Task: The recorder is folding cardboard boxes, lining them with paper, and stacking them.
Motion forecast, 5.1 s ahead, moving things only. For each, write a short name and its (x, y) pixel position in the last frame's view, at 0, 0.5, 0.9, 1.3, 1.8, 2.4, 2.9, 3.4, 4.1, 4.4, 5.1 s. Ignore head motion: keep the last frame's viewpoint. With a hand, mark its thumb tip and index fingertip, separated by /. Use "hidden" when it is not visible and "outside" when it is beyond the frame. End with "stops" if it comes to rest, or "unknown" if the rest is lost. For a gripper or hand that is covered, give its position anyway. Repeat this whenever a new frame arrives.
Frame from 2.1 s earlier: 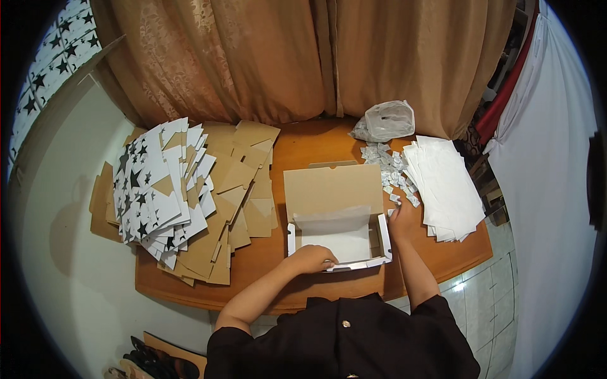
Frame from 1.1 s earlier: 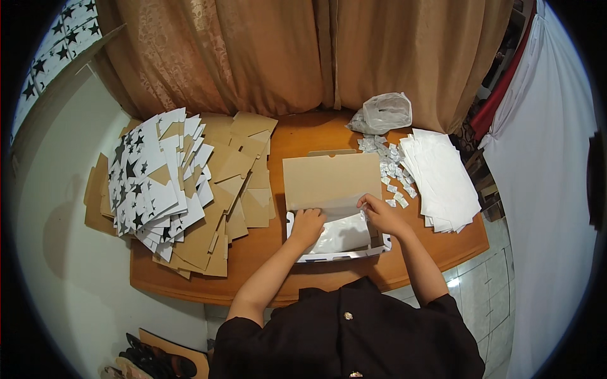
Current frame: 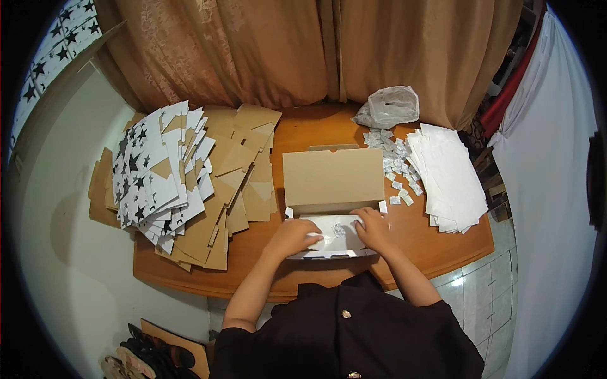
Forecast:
left hand: (320, 241)/(318, 235) (272, 180)/(279, 175) (306, 247)/(298, 238) (319, 260)/(324, 259) (323, 256)/(319, 247) (320, 250)/(321, 244) (323, 249)/(321, 245) (324, 248)/(320, 232) (324, 246)/(321, 231) (324, 244)/(320, 230) (324, 240)/(323, 230)
right hand: (357, 224)/(354, 215) (399, 176)/(389, 169) (376, 230)/(382, 219) (350, 254)/(354, 237) (350, 255)/(345, 244) (343, 256)/(337, 249) (338, 255)/(337, 249) (337, 255)/(336, 250) (338, 250)/(338, 246) (342, 249)/(341, 243) (342, 242)/(342, 237)

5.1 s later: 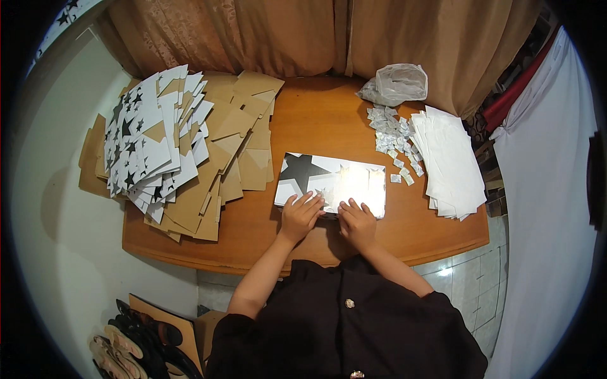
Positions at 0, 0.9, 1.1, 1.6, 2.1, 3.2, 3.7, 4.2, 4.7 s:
star-patterned shoebox: (331, 186) (327, 187) (328, 187) (318, 200) (257, 210) hidden hidden hidden hidden
left hand: (322, 213)/(322, 202) (314, 224)/(304, 215) (338, 242)/(332, 230) (327, 243)/(297, 222) (314, 289)/(245, 265) unknown
right hand: (341, 217)/(341, 211) (375, 173)/(383, 158) (373, 171)/(374, 166) (362, 233)/(358, 221) (350, 253)/(346, 216) unknown

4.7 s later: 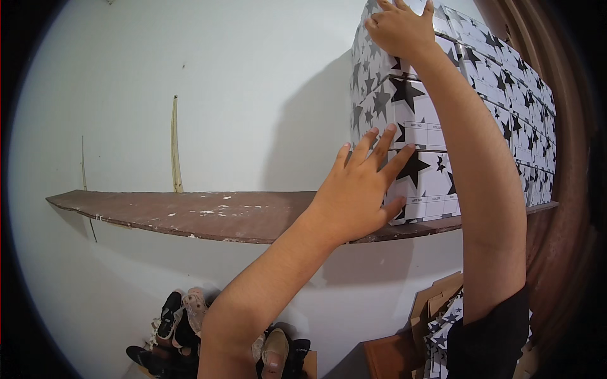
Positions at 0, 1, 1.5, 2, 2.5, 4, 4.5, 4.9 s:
star-patterned shoebox: (450, 322) (450, 322) (450, 322) (450, 322) (475, 317) hidden hidden hidden
left hand: (400, 198)/(410, 146) (422, 357)/(404, 344) outside (455, 366)/(465, 353) (458, 349)/(464, 341) unknown
right hand: (371, 23)/(378, 22) (504, 329)/(513, 310) outside outside unknown

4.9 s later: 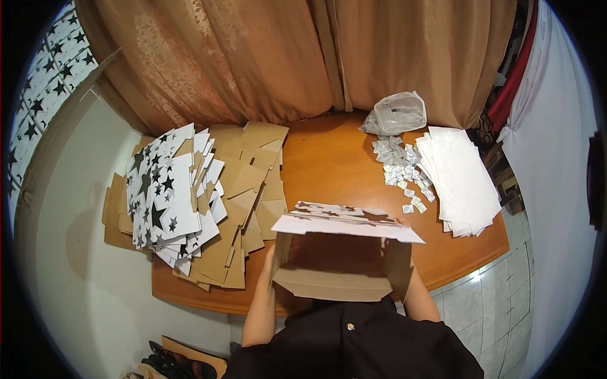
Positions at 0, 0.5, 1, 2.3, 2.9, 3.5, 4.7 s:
star-patterned shoebox: (343, 252) (331, 260) (335, 258) (340, 231) (335, 229) (340, 218) (335, 246)
right hand: (402, 223)/(395, 221) (391, 218)/(384, 224) (398, 210)/(392, 231) (378, 266)/(395, 236) (386, 264)/(397, 246) (391, 233)/(394, 211) (384, 256)/(378, 234)

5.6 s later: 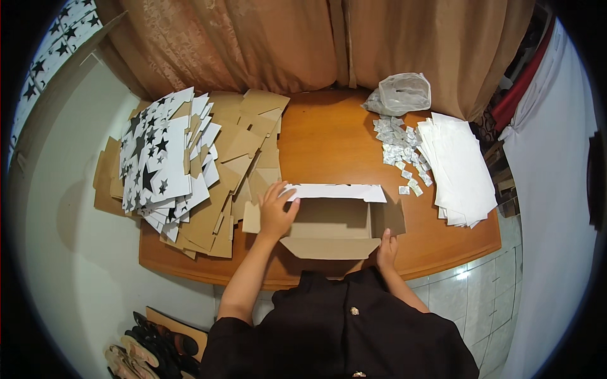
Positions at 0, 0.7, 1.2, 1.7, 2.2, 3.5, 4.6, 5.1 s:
star-patterned shoebox: (330, 218) (326, 215) (326, 221) (327, 219) (328, 217) (385, 208) (344, 218) (339, 208)
left hand: (296, 200)/(295, 190) (285, 219)/(292, 206) (286, 217)/(268, 199) (268, 218)/(269, 204) (307, 246)/(304, 229) (366, 241)/(367, 215) (310, 192)/(304, 170) (325, 245)/(320, 227)
right hand: (385, 231)/(384, 223) (363, 238)/(357, 232) (361, 245)/(361, 223) (365, 256)/(365, 234) (355, 248)/(353, 233) (443, 233)/(419, 215) (389, 233)/(394, 212) (381, 199)/(387, 185)

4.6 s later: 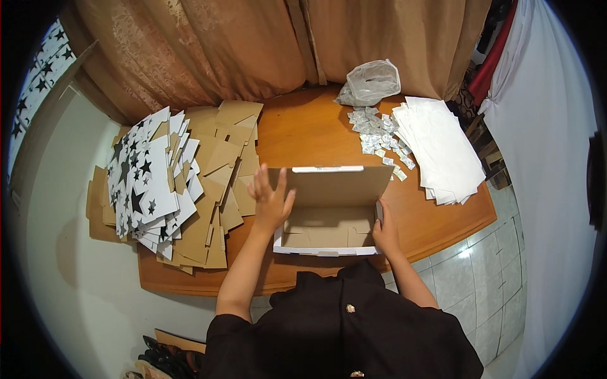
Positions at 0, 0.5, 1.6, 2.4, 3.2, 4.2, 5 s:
star-patterned shoebox: (330, 213) (326, 205) (322, 204) (324, 191) stops
white lining paper sheet: (442, 149) (442, 149) (444, 146) (433, 134) (311, 147) (327, 203) (328, 210)
left hand: (293, 192)/(283, 171) (317, 243)/(310, 226) (320, 259)/(331, 247) (360, 167)/(366, 144) (269, 131)/(268, 140) (335, 233)/(347, 223) (340, 219)/(350, 203)
right hand: (378, 222)/(381, 201) (365, 190)/(369, 175) (425, 187)/(428, 183) (447, 116)/(446, 110) (374, 183)/(386, 139) (366, 213)/(366, 201) (384, 191)/(384, 187)

